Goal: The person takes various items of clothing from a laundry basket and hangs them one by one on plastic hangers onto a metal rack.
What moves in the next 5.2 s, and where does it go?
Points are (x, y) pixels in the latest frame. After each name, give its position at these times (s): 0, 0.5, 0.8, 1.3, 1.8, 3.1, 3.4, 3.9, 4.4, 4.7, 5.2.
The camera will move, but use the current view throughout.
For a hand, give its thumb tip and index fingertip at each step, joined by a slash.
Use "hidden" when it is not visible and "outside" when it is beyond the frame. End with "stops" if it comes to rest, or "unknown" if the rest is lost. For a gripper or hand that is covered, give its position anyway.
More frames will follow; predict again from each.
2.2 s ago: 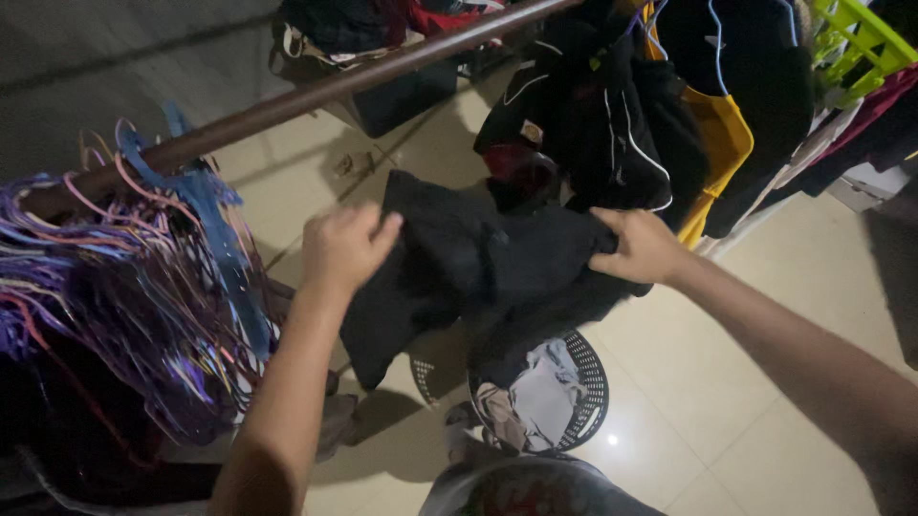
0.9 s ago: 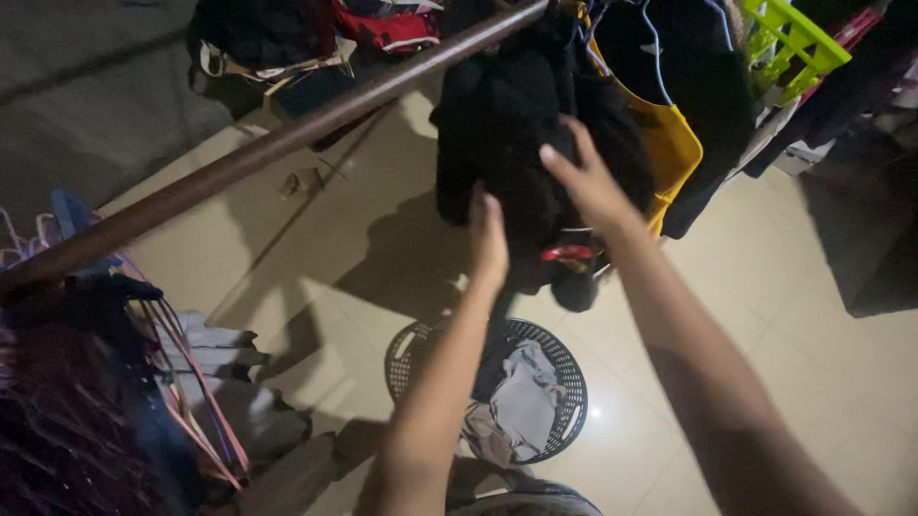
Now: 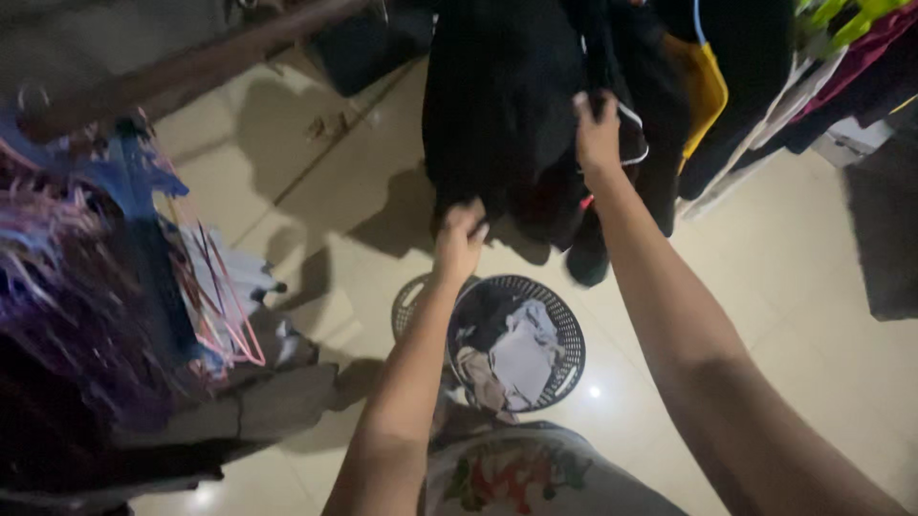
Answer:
black shirt: (505, 122) (488, 235) stops
gray T-shirt: (536, 318) (536, 318) (536, 318) (536, 318) (515, 317) (497, 313) (500, 333) (423, 329) (382, 293) (453, 316) (475, 340)
pale gray garment: (521, 361) (521, 361) (521, 361) (521, 361) (468, 314) hidden hidden (485, 391) stops
beige garment: (480, 381) (480, 381) (480, 381) (468, 426) outside stops
left hand: (478, 227)/(474, 204) (467, 294)/(462, 290) (428, 431)/(417, 435) (465, 374)/(448, 371) (470, 349)/(453, 327) (497, 340)/(500, 323) (383, 315)/(401, 311) (321, 321)/(373, 268) (164, 345)/(192, 254) (512, 377)/(489, 350) (426, 324)/(452, 311)
right hand: (569, 108)/(581, 103) (567, 212)/(569, 198) (526, 384)/(521, 377) (504, 391)/(522, 381) (511, 349)/(520, 343) (548, 322)/(540, 304) (617, 270)/(617, 264) (499, 337)/(491, 320) (551, 151)/(540, 104) (502, 296)/(494, 299) (597, 207)/(566, 214)

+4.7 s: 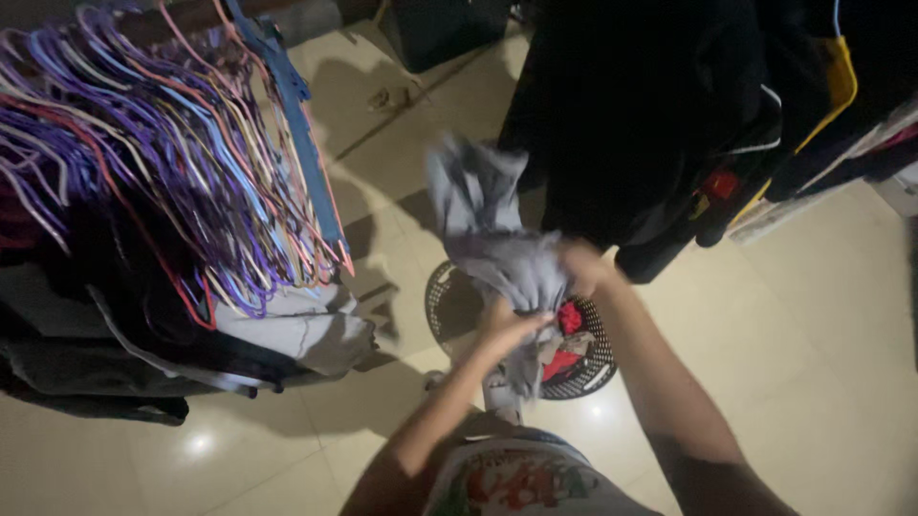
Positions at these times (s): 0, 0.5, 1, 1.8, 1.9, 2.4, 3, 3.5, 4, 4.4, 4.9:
gray T-shirt: (502, 251) (526, 263) (469, 239) (609, 254) (603, 239) (527, 208) (512, 174) (508, 275) (461, 364) (396, 319) (412, 303)
pink hanger: hidden hidden hidden hidden hidden hidden hidden (309, 152) (309, 152) (309, 152) (366, 175)
blue plastic hanger: (298, 122) (298, 122) (298, 122) (298, 122) (298, 122) (298, 122) (298, 122) (298, 122) (298, 122) (319, 7) (324, 80)
left hand: (551, 308)/(531, 286) (489, 229)/(511, 230) (440, 195)/(468, 183) (570, 231)/(563, 207) (534, 200)/(536, 190) (457, 139)/(455, 122) (429, 136)/(429, 105) (434, 248)/(437, 222) (456, 281)/(454, 260) (435, 284)/(433, 264) (456, 282)/(458, 268)
right hand: (549, 249)/(540, 252) (671, 155)/(637, 161) (561, 261)/(550, 235) (622, 242)/(614, 231) (644, 216)/(650, 198) (636, 172)/(608, 152) (579, 120)/(582, 112) (575, 214)/(560, 200) (376, 129)/(391, 88) (386, 117)/(368, 73) (382, 181)/(384, 160)

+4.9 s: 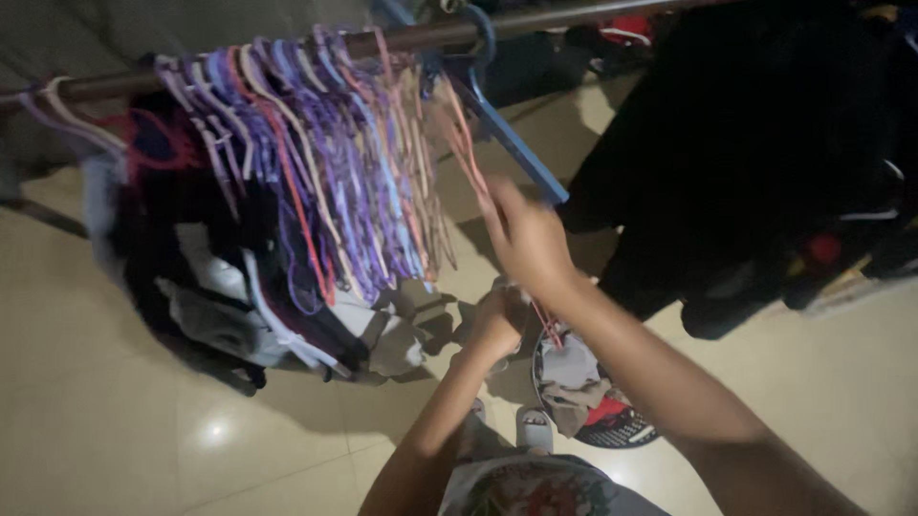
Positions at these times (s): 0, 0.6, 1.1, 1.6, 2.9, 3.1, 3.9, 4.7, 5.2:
gray T-shirt: (485, 327) (565, 344) (669, 257) (631, 273) (677, 259) (683, 265) (702, 230) (657, 195) (665, 161)
pink hanger: (491, 208) (899, 313) (907, 203) (741, 237) (730, 178) (762, 154) (840, 119) (733, 94) (736, 59)
left hand: (524, 311)/(525, 298) (605, 297)/(626, 278) (738, 189)/(764, 188) (588, 148)/(603, 131) (737, 175)/(701, 180) (760, 147)/(723, 157) (595, 54)/(598, 59) (762, 204)/(715, 167) (457, 134)/(438, 110)
right hand: (485, 210)/(489, 190) outside outside (774, 262)/(754, 274) outside (851, 267)/(893, 228) outside (764, 197)/(753, 202) (525, 190)/(548, 127)

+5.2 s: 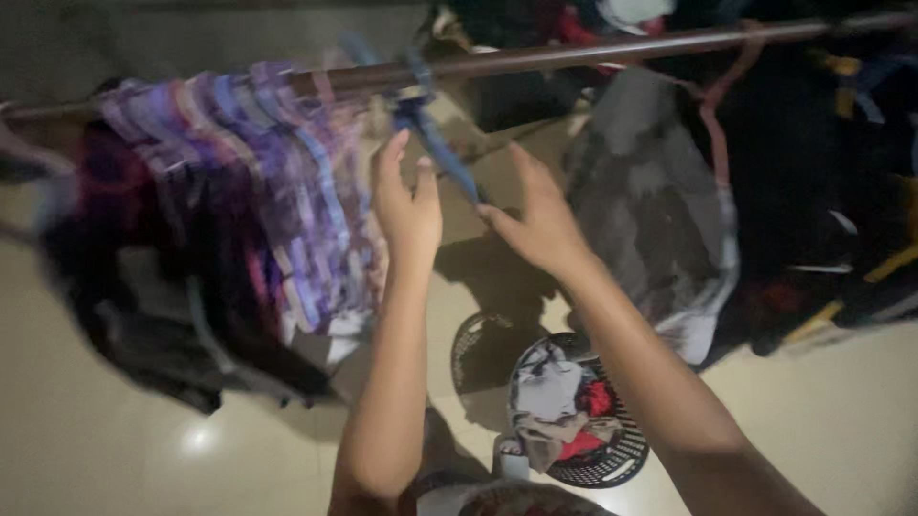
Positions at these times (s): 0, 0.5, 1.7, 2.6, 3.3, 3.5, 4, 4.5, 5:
blue plastic hanger: (430, 136) (479, 165) (28, 232) (73, 161) hidden hidden hidden hidden hidden
small black garment: hidden hidden hidden hidden hidden hidden hidden (543, 360) (540, 381)
pale gray garment: (548, 387) (548, 387) (548, 387) (548, 387) (548, 387) (548, 387) (514, 363) (506, 362) (499, 384)
bright red garment: (595, 416) (595, 416) (595, 416) (595, 416) (595, 416) (595, 416) (595, 416) (558, 377) (583, 403)
beige garment: (556, 436) (556, 436) (556, 436) (556, 436) (556, 436) (556, 436) (539, 411) (523, 409) (523, 409)
left hand: (426, 153)/(410, 129) (442, 191)/(415, 148) (72, 186)/(101, 202) (91, 143)/(99, 141) (476, 347)/(487, 354) (495, 383)/(492, 401) (504, 406)/(515, 382) (504, 384)/(502, 365) (532, 405)/(527, 398)
right hand: (493, 209)/(516, 149) (570, 276)/(582, 222) (0, 381)/outside (137, 174)/(110, 95) (488, 383)/(494, 365) (518, 412)/(524, 409) (547, 407)/(561, 392) (548, 413)/(549, 413) (558, 362)/(567, 360)

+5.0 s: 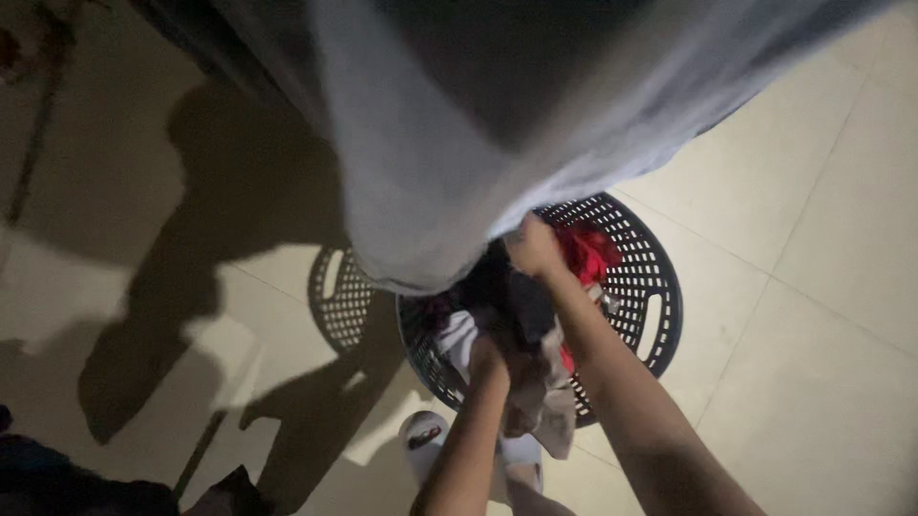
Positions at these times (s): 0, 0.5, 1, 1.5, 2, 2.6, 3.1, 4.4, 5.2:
maroon garment: hidden hidden hidden hidden (434, 301) (444, 301) (556, 510) hidden hidden
small black garment: (505, 287) (513, 279) (565, 320) (542, 267) (552, 230) stops
pale gray garment: (456, 341) hidden hidden hidden (472, 292) (618, 249) stops
left hand: (523, 329)/(506, 318) (493, 356)/(473, 341) (550, 415)/(559, 386) (516, 350)/(522, 327) (468, 308)/(478, 314) (476, 300)/(455, 305) outside unknown
right hand: (505, 232)/(512, 215) (597, 256)/(614, 239) (689, 443)/(664, 394) (585, 407)/(596, 317) (503, 320)/(530, 280) (506, 341)/(515, 308) (600, 353)/(522, 313) unknown

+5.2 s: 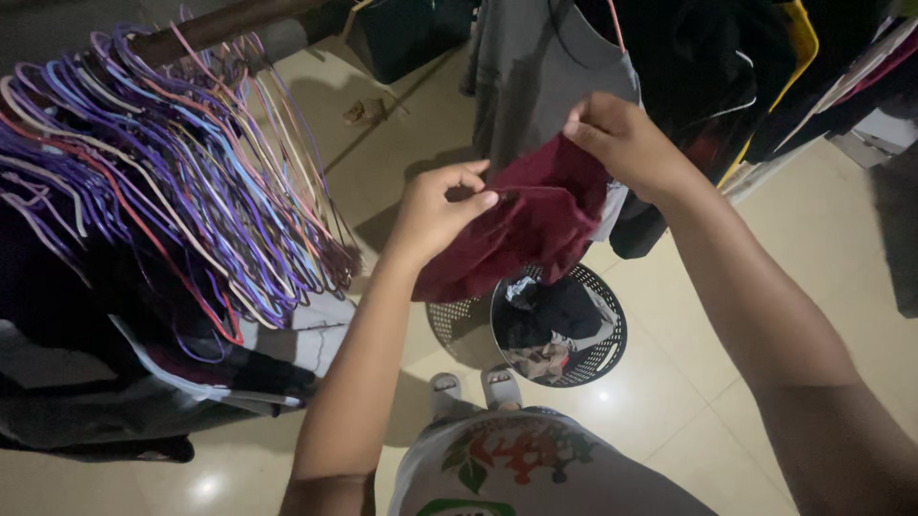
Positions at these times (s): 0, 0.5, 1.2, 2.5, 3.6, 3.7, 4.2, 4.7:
maroon garment: (516, 222) (507, 254) (524, 178) (443, 281) (358, 213) (368, 220) (443, 322) (550, 193)
light pink hanger: (294, 179) (294, 179) hidden (318, 115) (392, 101) (403, 80) (523, 104) (679, 123)
left hand: (491, 196)/(482, 187) (456, 195)/(465, 195) (416, 149)/(438, 130) (454, 248)/(448, 240) (397, 187)/(370, 192) (392, 202)/(374, 211) (456, 255)/(459, 254) (551, 95)/(554, 99)
right hand: (566, 126)/(568, 128) (559, 192)/(547, 173) (675, 168)/(642, 128) (300, 83)/(321, 80) (376, 71)/(373, 45) (376, 35)/(375, 21) (587, 94)/(567, 108) (837, 197)/(776, 191)

